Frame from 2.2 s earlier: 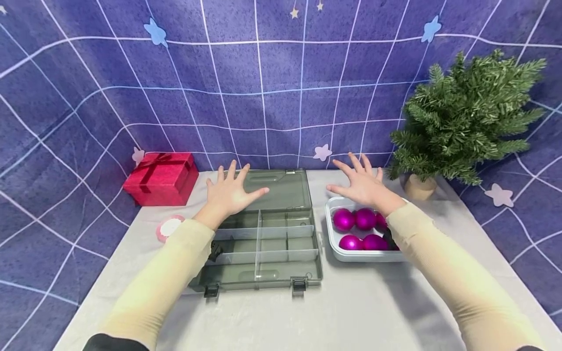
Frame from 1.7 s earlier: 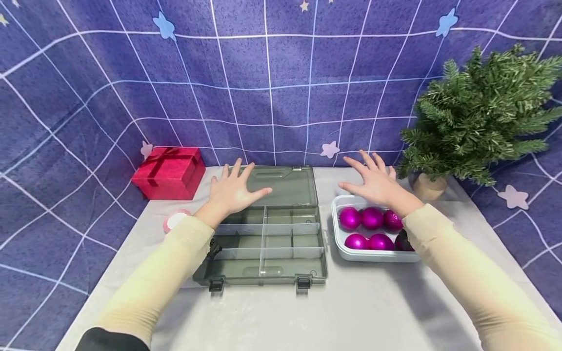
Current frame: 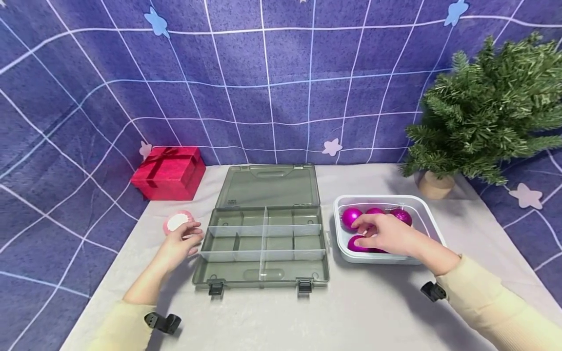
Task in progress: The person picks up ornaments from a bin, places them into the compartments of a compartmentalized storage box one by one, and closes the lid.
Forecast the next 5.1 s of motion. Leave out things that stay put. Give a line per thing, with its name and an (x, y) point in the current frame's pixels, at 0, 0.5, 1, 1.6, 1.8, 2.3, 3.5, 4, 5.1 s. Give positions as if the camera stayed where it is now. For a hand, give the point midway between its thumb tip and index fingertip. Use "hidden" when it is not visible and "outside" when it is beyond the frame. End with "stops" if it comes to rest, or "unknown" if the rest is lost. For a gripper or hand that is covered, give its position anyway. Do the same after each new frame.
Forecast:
magenta ball ornament: (357, 244) (354, 243) (353, 241) (349, 211) (327, 206) (275, 209) (235, 215) (232, 218) (226, 221)
right hand: (348, 237) (346, 245) (345, 243) (341, 210) (320, 205) (268, 209) (231, 211) (229, 213) (256, 190)

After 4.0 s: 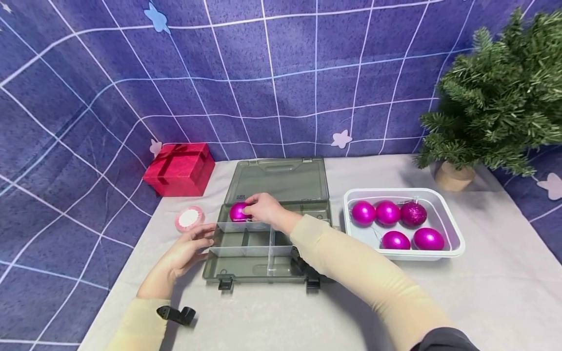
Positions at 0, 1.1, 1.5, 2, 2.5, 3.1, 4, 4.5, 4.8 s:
magenta ball ornament: (363, 214) (363, 214) (363, 214) (363, 214) (361, 216) (360, 222) (326, 196) (268, 197) (259, 204)
right hand: (237, 209) (262, 186) (320, 193) (364, 202) (356, 211) (353, 217) (323, 189) (267, 191) (255, 198)

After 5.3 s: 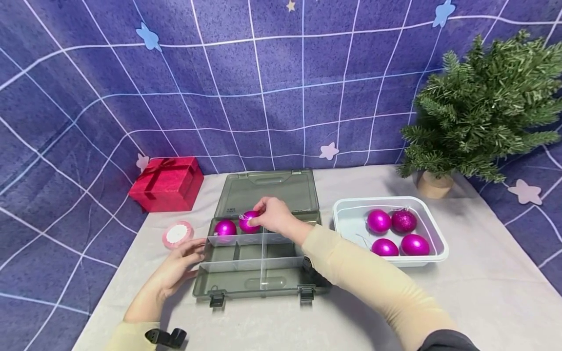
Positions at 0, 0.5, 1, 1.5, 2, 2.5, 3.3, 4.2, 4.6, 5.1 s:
magenta ball ornament: (378, 221) (378, 221) (378, 221) (378, 221) (380, 224) (377, 228) (339, 198) (283, 221) (276, 227) (276, 227)
right hand: (246, 218) (253, 216) (289, 180) (355, 192) (371, 214) (365, 221) (334, 192) (282, 216) (281, 219) (304, 197)

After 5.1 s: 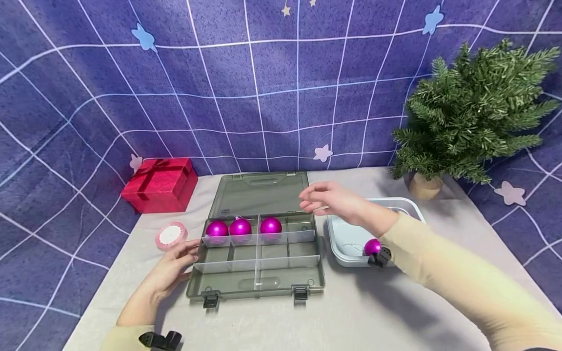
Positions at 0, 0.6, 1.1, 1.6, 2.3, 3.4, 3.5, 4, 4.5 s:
glittery magenta ball ornament: (396, 224) (396, 224) (396, 224) (377, 228) (369, 223) (297, 214) (296, 216) (295, 221) (296, 225)
right hand: (298, 198) (364, 193) (381, 206) (373, 221) (367, 219) (297, 208) (295, 211) (293, 218) (293, 219)

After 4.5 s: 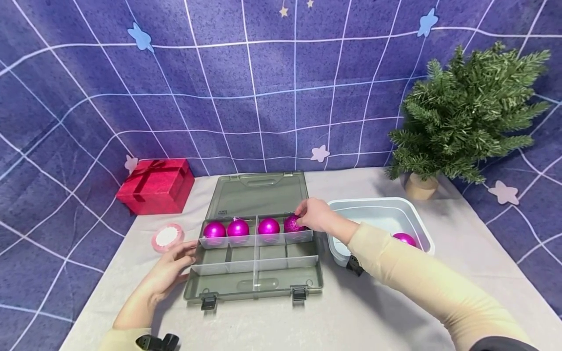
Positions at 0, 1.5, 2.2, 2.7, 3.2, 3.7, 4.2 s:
magenta ball ornament: hidden (369, 249) (365, 240) (343, 211) (286, 213) (236, 235) (218, 254)
right hand: (291, 220) (355, 242) (357, 238) (339, 207) (284, 209) (235, 231) (216, 248)

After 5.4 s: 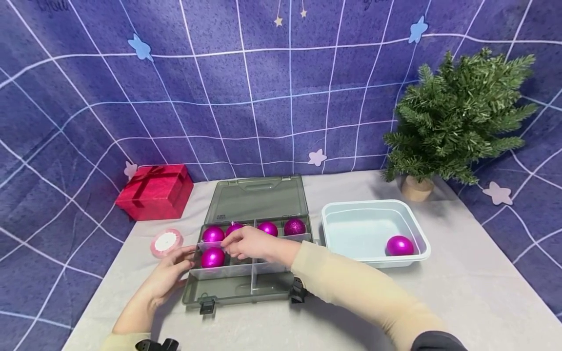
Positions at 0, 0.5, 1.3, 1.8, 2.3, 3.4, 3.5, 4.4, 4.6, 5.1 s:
magenta ball ornament: (400, 247) (400, 247) (400, 247) (400, 247) (378, 250) (319, 208) (308, 210) (244, 241) (239, 245) (238, 256)
right hand: (219, 249) (269, 206) (348, 216) (370, 233) (367, 247) (317, 201) (306, 203) (240, 235) (235, 239) (238, 245)

